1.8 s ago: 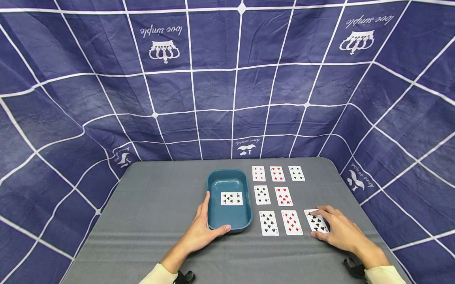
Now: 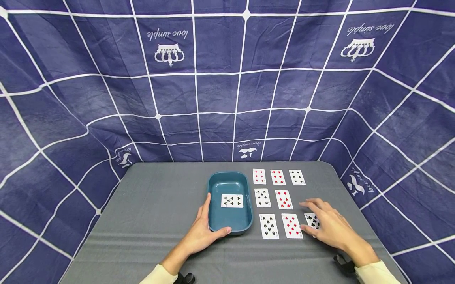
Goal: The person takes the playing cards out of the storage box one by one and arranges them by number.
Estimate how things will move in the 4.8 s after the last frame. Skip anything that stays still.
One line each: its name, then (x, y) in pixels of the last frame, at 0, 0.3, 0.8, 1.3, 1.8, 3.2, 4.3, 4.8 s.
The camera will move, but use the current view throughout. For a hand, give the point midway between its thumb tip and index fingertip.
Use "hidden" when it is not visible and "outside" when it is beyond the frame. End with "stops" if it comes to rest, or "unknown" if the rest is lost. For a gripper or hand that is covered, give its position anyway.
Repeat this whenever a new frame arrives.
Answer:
right hand: (299, 218) (289, 215) (270, 210) (249, 204) (231, 198) (223, 205) stops

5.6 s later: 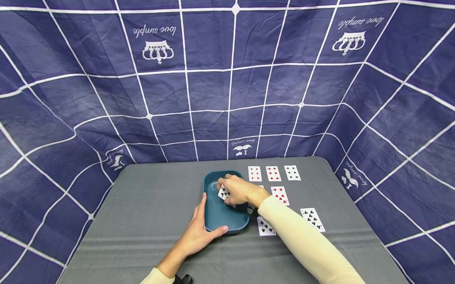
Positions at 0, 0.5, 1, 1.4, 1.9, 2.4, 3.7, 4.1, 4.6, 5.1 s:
seven of clubs playing card: (228, 196) (228, 189) (238, 184) (249, 185) (262, 188) (275, 188) (294, 190) (298, 192) stops
right hand: (218, 198) (217, 188) (228, 184) (241, 187) (254, 188) (267, 192) (288, 192) (292, 195) stops

